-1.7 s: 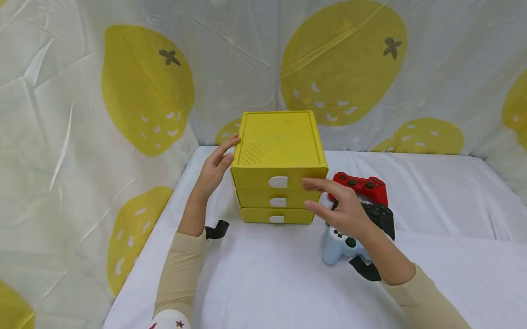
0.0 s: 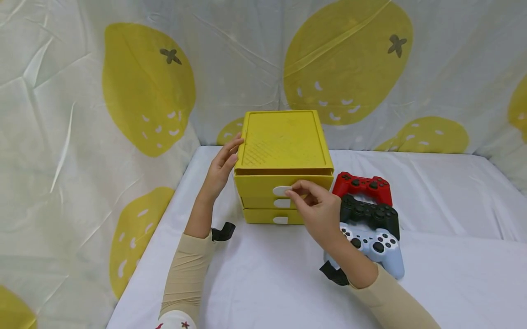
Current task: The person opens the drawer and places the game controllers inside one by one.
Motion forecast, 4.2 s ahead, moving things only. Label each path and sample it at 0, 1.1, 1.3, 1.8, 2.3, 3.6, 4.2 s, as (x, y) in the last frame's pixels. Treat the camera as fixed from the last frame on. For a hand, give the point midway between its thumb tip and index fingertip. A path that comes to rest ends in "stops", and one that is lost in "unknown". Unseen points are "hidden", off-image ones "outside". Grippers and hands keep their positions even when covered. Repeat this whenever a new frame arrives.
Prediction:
yellow drawer with white handle: (283, 186) (284, 197) (285, 199) (286, 204) stops
right hand: (294, 191) (296, 215) (296, 219) (296, 229) (298, 235) (377, 197) (389, 182)

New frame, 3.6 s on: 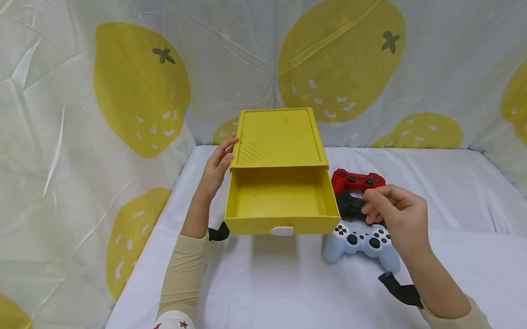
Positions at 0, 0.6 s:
right hand: (373, 194) (384, 179)

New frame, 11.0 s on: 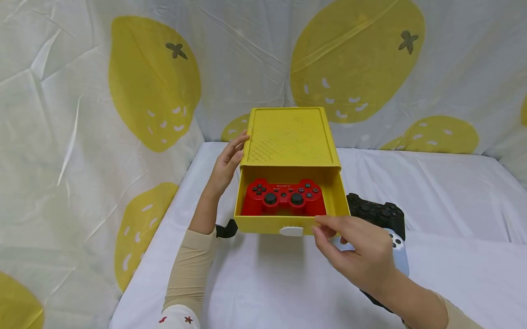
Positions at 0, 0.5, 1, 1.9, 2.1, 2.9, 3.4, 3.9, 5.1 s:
yellow drawer with white handle: (291, 218) (291, 218) (291, 218) (292, 217) (292, 213) (292, 200) (291, 194) (290, 186) (290, 180)
right hand: (322, 228) (311, 235) (305, 236) (303, 235) (303, 231) (303, 214) (301, 204) (301, 194) (300, 186)

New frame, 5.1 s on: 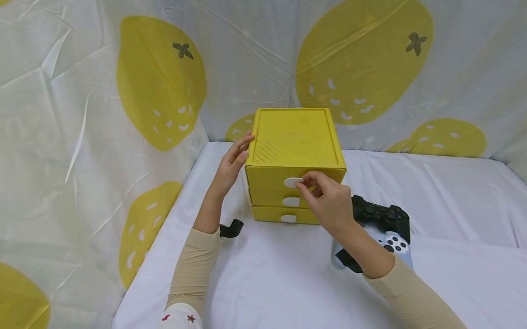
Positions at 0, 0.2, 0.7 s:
right hand: (305, 185) (306, 186) (307, 200)

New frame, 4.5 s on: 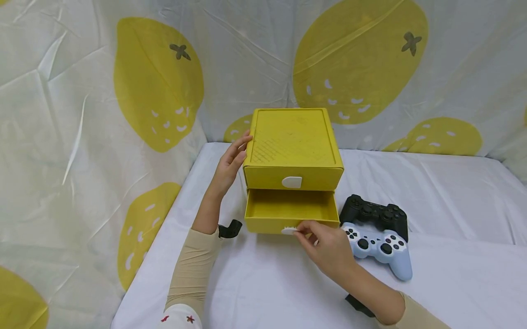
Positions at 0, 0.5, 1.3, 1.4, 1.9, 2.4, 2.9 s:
yellow drawer with white handle: (291, 215) (291, 218) (292, 225) (292, 226) stops
right hand: (300, 233) (302, 242) (304, 258) (304, 259) (304, 265) (303, 268) unknown

